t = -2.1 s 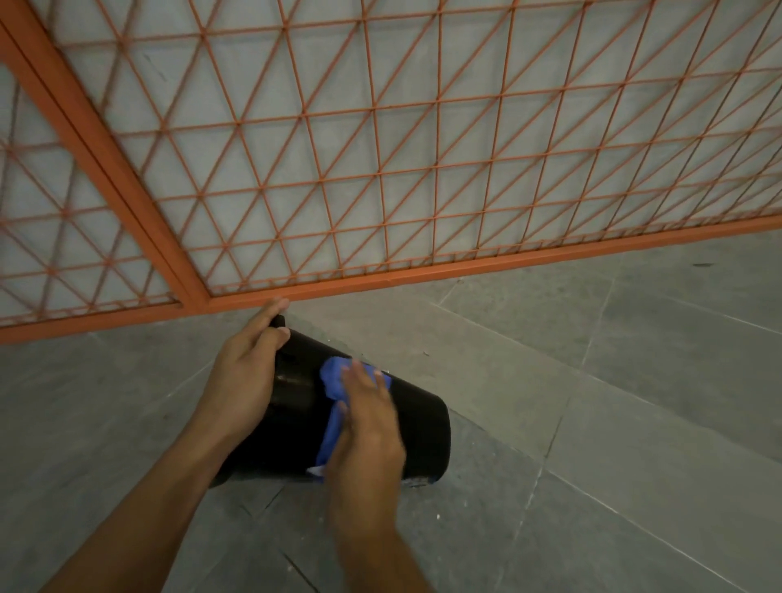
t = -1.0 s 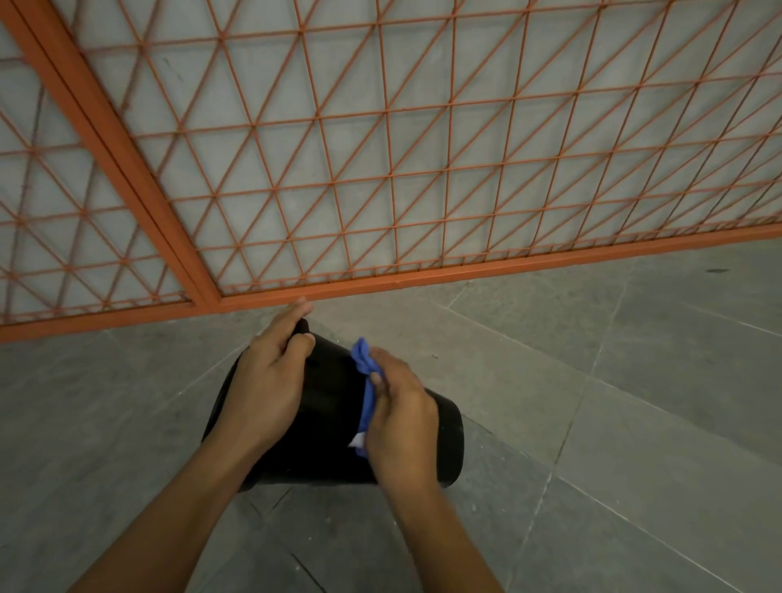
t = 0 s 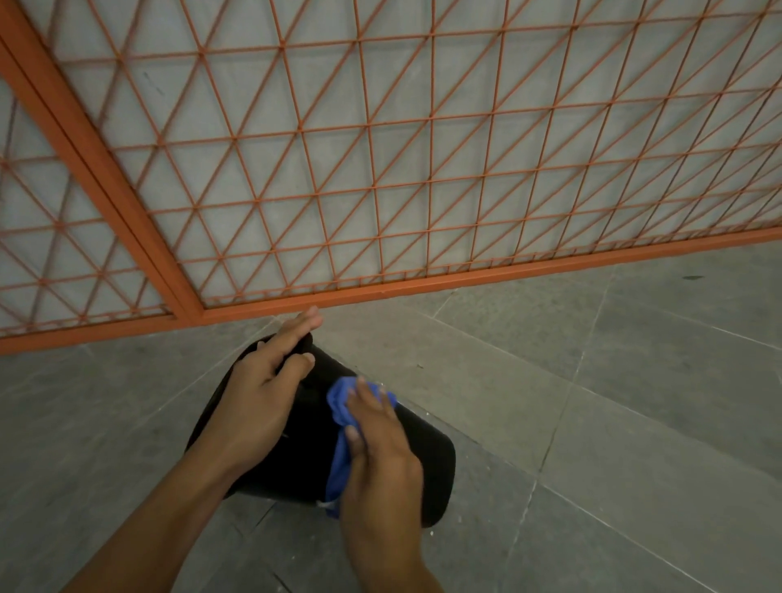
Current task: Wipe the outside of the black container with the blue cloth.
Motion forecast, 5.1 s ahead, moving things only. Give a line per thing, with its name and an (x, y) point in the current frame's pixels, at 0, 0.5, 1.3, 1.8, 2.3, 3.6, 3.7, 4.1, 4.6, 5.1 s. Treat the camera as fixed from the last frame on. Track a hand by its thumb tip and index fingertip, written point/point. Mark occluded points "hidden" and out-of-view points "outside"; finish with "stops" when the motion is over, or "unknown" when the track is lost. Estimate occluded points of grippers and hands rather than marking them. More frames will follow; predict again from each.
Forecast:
black plastic bin: (318, 430) (314, 445) (307, 464) (328, 454) (351, 444) (378, 419) stops
blue cloth: (346, 422) (315, 416) (321, 439) (341, 491) (356, 516) (409, 458) (417, 468) (407, 477) (417, 484) (439, 508)
left hand: (306, 351)/(328, 311) (296, 377)/(323, 323) (321, 356)/(288, 317) (335, 406)/(299, 334) (348, 378)/(358, 340) (393, 353)/(387, 294) (400, 352)/(396, 296) stops
right hand: (347, 411)/(354, 382) (324, 409)/(311, 366) (322, 443)/(312, 395) (331, 502)/(328, 467) (343, 530)/(346, 484) (409, 463)/(425, 420) (405, 486)/(426, 428) (398, 494)/(409, 436) (385, 494)/(386, 445) (426, 486)/(449, 451)

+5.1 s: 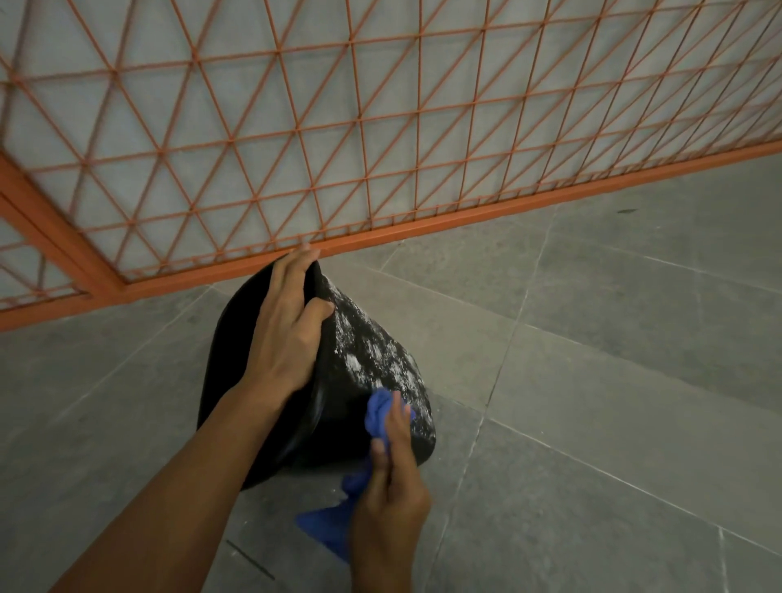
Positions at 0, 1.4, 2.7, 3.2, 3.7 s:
blue cloth: (371, 452) (398, 495) (406, 482) (359, 425) (357, 409)
left hand: (322, 302)/(317, 247) (326, 300)/(324, 246) (323, 301)/(321, 247) (336, 292)/(334, 259) (347, 284)/(333, 228)
right hand: (359, 433)/(379, 396) (433, 433)/(439, 415) (436, 425)/(432, 411) (353, 437)/(361, 391) (344, 420)/(361, 369)

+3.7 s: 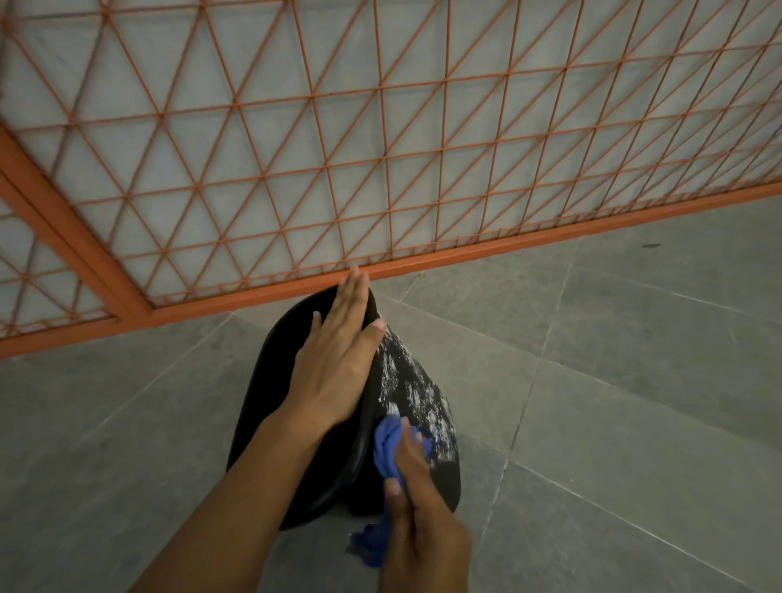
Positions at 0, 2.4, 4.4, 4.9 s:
blue cloth: (389, 459) (399, 464) (426, 511) (441, 533)
left hand: (376, 322)/(363, 265) (358, 329)/(356, 284) (361, 330)/(360, 285) (367, 329)/(365, 283)
right hand: (375, 470)/(393, 414) (399, 462)/(395, 417) (441, 469)/(434, 436) (464, 465)/(460, 439)

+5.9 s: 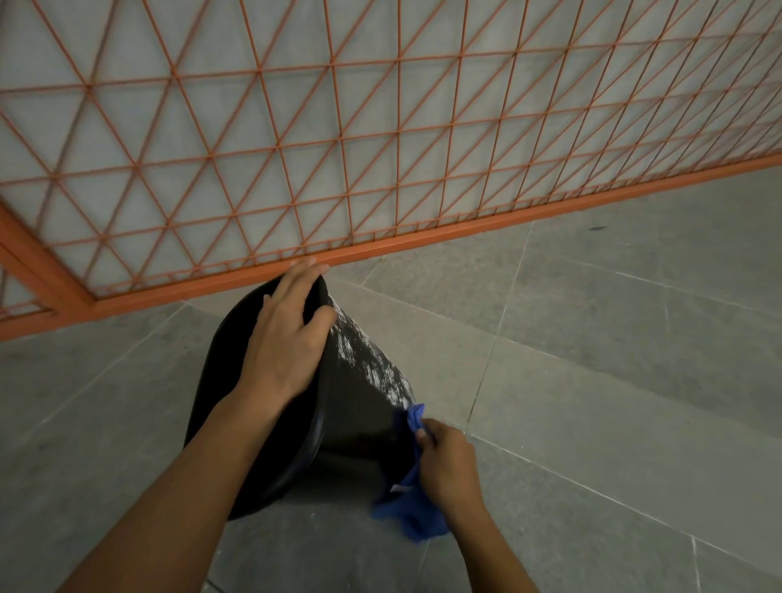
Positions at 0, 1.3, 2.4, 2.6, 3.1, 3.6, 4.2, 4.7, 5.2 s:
blue cloth: (411, 489) (376, 464) (346, 408) (348, 425) (343, 403) (342, 366) (348, 358) (338, 346) (338, 375)
right hand: (424, 426)/(408, 436) (365, 440)/(372, 409) (358, 422)/(358, 382) (355, 439)/(353, 397) (341, 418)/(344, 374) (344, 376)/(341, 332) (351, 370)/(344, 330) (346, 354)/(333, 317) (347, 380)/(339, 341)

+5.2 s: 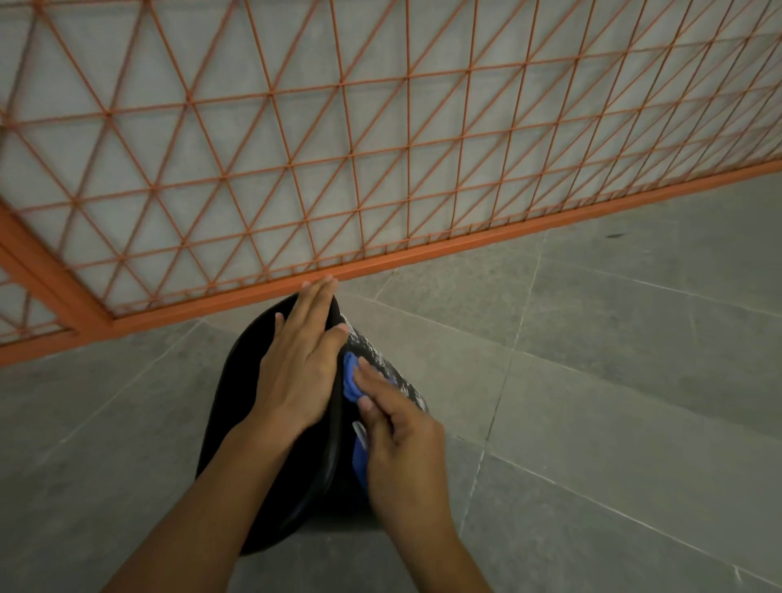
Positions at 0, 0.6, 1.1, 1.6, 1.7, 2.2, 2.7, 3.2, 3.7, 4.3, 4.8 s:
blue cloth: (354, 397) (358, 420) (386, 418) (368, 422) (393, 414) (387, 445) (405, 418) (413, 420) (419, 436) (404, 411) (419, 417)
left hand: (339, 326)/(335, 270) (329, 326)/(326, 270) (334, 327)/(329, 268) (326, 327)/(325, 270) (329, 326)/(328, 269) (334, 327)/(330, 269) (343, 315)/(327, 265) (360, 349)/(334, 272) (345, 315)/(344, 282) (325, 327)/(309, 266) (320, 328)/(307, 265)
right hand: (363, 402)/(354, 362) (362, 415)/(347, 388) (391, 420)/(376, 390) (378, 421)/(365, 391) (402, 407)/(393, 381) (394, 432)/(384, 401) (412, 418)/(405, 390) (424, 417)/(417, 393) (425, 423)/(420, 402) (416, 415)/(408, 396) (428, 414)/(419, 400)

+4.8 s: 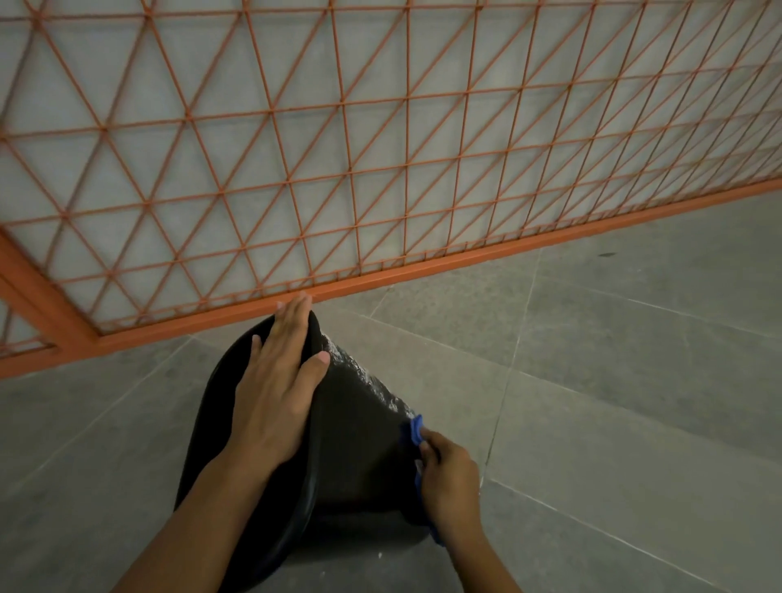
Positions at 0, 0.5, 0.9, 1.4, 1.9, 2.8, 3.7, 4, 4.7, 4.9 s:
black plastic bin: (305, 450) (311, 453) (310, 450) (311, 455) (318, 455) stops
blue cloth: (418, 443) (416, 441) (408, 420) (342, 392) (351, 370) (344, 382) (379, 416) (393, 403) (401, 418) (398, 405)
left hand: (320, 355)/(307, 288) (318, 358)/(304, 291) (322, 356)/(315, 288) (322, 360)/(321, 297) (332, 359)/(329, 296) (327, 358)/(326, 295) (330, 352)/(322, 287) (336, 351)/(328, 286) (332, 352)/(326, 286) (324, 352)/(320, 290)
right hand: (428, 440)/(418, 424) (429, 428)/(416, 419) (420, 425)/(407, 409) (342, 402)/(332, 361) (358, 375)/(347, 339) (355, 392)/(343, 353) (389, 414)/(375, 387) (400, 401)/(387, 380) (408, 415)/(396, 397) (408, 401)/(394, 387)

